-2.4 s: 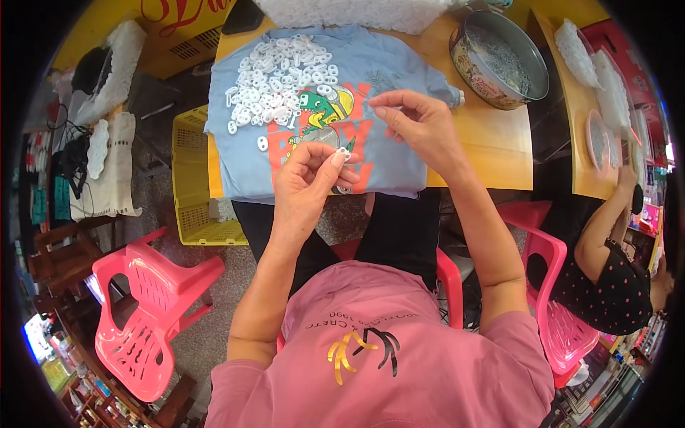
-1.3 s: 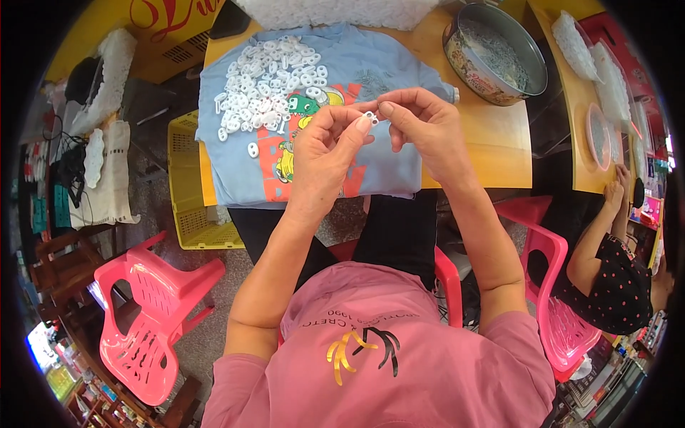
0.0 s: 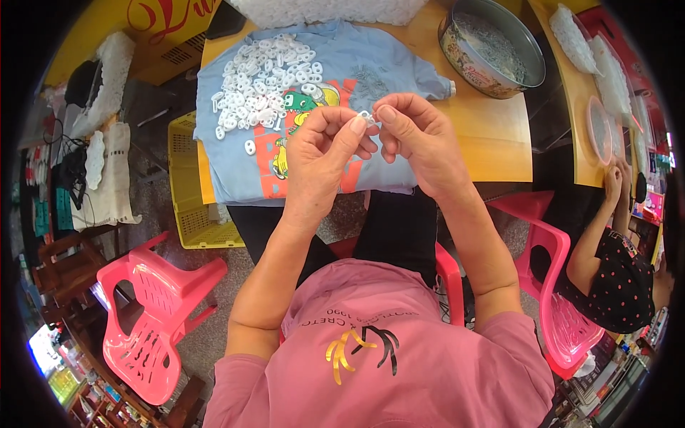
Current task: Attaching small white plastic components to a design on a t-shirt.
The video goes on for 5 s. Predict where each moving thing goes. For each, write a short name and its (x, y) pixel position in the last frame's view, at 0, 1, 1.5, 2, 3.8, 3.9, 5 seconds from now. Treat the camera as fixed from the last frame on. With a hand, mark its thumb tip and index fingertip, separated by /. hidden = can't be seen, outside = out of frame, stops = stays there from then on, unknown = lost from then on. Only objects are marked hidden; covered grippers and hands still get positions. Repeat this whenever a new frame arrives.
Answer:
white plastic two-hole piece: (365, 118) (364, 118) (365, 111) (363, 117) (342, 125) (343, 125) (310, 151)
left hand: (358, 119)/(361, 120) (363, 124)/(364, 124) (359, 116)/(360, 115) (360, 121)/(359, 122) (338, 129)/(341, 131) (338, 129)/(340, 131) (305, 158)/(309, 157)
right hand: (389, 109)/(378, 110) (379, 117)/(373, 115) (385, 114)/(373, 107) (394, 111)/(390, 102) (373, 135)/(368, 126) (374, 135)/(369, 126) (329, 138)/(324, 132)

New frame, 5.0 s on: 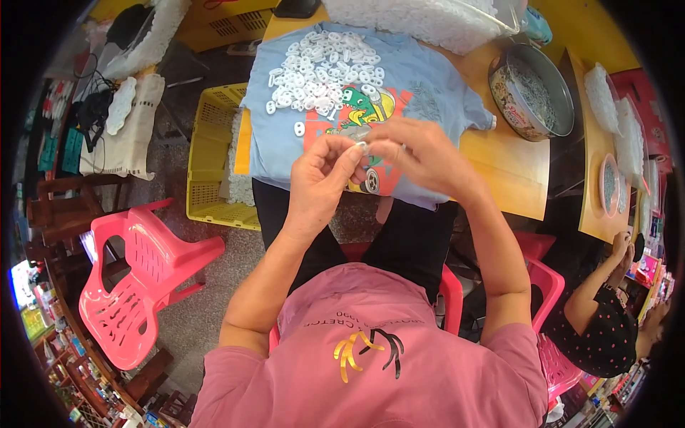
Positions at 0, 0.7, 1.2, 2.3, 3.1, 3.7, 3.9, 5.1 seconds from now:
white plastic two-hole piece: (362, 147) (325, 175) (308, 159) (383, 144) (409, 149) stops
white plastic two-hole piece: hidden hidden (333, 116) (411, 141) (425, 139) (423, 140) (422, 141) (412, 144)
left hand: (357, 152)/(359, 152) (319, 177)/(323, 176) (299, 163)/(305, 159) (376, 146)/(379, 142) (402, 148)/(406, 147) (401, 146)/(403, 148) (401, 148)/(403, 150) (404, 155)/(400, 155)
right hand: (383, 139)/(379, 133) (326, 122)/(316, 115) (336, 123)/(340, 114) (414, 148)/(412, 133) (440, 139)/(423, 125) (437, 138)/(420, 126) (434, 139)/(420, 127) (418, 151)/(411, 132)

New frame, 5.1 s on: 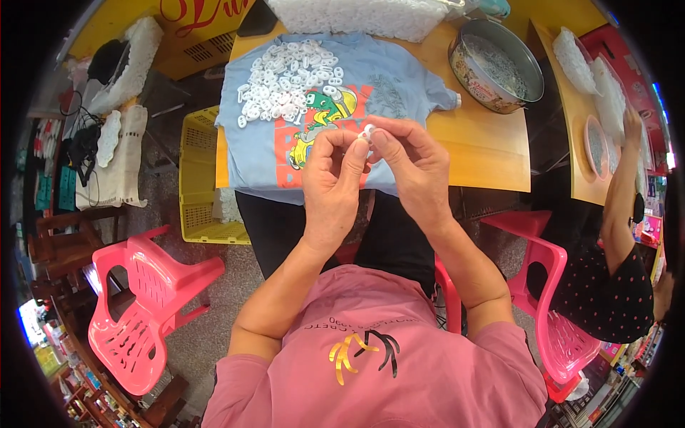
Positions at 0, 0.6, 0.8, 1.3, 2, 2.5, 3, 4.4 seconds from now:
white plastic two-hole piece: (364, 138) (354, 139) (351, 149) (352, 170) (234, 170) hidden hidden hidden
white plastic two-hole piece: (370, 132) (358, 134) (354, 143) (355, 165) (236, 168) hidden hidden hidden
left hand: (363, 143)/(360, 145) (353, 149)/(351, 144) (350, 158)/(354, 122) (354, 181)/(376, 141) (224, 174)/(240, 159) (180, 192)/(172, 189) (286, 175)/(283, 160) (299, 194)/(301, 185)
right hand: (377, 138)/(368, 121) (370, 141)/(360, 121) (369, 150)/(356, 136) (367, 178)/(360, 161) (277, 193)/(253, 157) (369, 130)/(365, 120) (317, 97)/(317, 93) (371, 165)/(370, 159)

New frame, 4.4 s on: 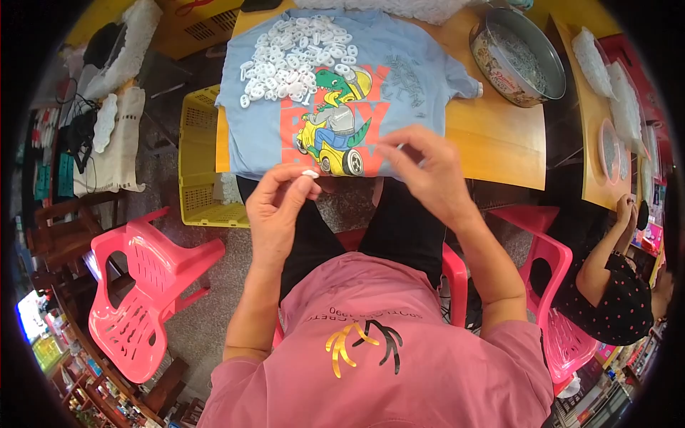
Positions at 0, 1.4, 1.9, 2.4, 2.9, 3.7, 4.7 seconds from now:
white plastic two-hole piece: (310, 173) (294, 171) (294, 172) (295, 166) (340, 150) (339, 143) (379, 127)
left hand: (307, 181)/(309, 170) (292, 177)/(292, 167) (291, 178)/(291, 169) (291, 171)/(294, 162) (332, 153)/(338, 150) (334, 143)/(340, 139) (370, 128)/(375, 124)
right hand: (387, 152)/(386, 145) (384, 139)/(383, 124) (365, 202)/(357, 134) (419, 150)/(416, 141) (413, 149)/(414, 143) (417, 146)/(417, 139) (400, 122)/(395, 111)

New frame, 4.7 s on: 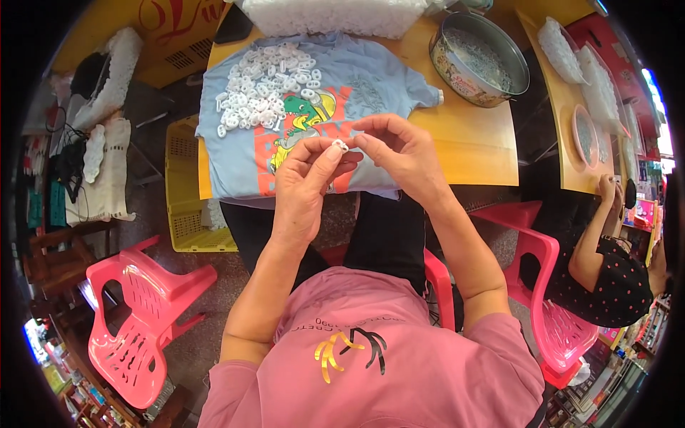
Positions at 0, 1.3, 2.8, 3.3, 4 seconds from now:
left hand: (332, 148)/(337, 144) (345, 149)/(347, 151) (344, 153)/(343, 157) (343, 154)/(342, 156) (325, 157)/(327, 156)
right hand: (361, 139)/(356, 129) (360, 147)/(356, 145) (360, 155)/(363, 153) (356, 154)/(360, 153) (370, 149)/(369, 148)

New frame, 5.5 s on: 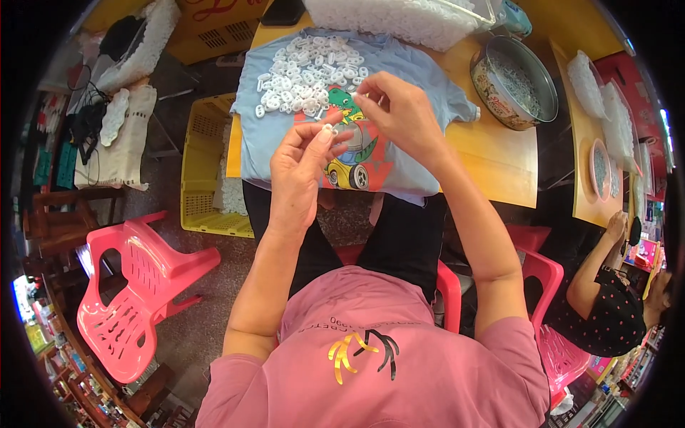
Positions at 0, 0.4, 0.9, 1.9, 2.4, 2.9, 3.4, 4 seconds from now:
white plastic two-hole piece: (330, 129) (357, 129) (368, 138) (375, 139) (378, 137) (377, 136) (379, 136) (385, 139)
white plastic two-hole piece: (355, 96) (372, 119) (384, 116) (402, 127) (397, 130) (395, 130) (390, 133) (398, 135)
left hand: (328, 130)/(331, 129) (353, 133)/(354, 124) (364, 144)/(363, 134) (371, 142)/(372, 138) (376, 140)/(376, 139) (375, 140)/(376, 140) (378, 139)/(378, 140) (381, 145)/(381, 145)
right hand: (362, 97)/(369, 91) (379, 124)/(376, 115) (389, 123)/(387, 106) (410, 130)/(399, 114) (408, 133)/(398, 120) (403, 134)/(395, 121) (400, 138)/(392, 125) (403, 140)/(396, 127)

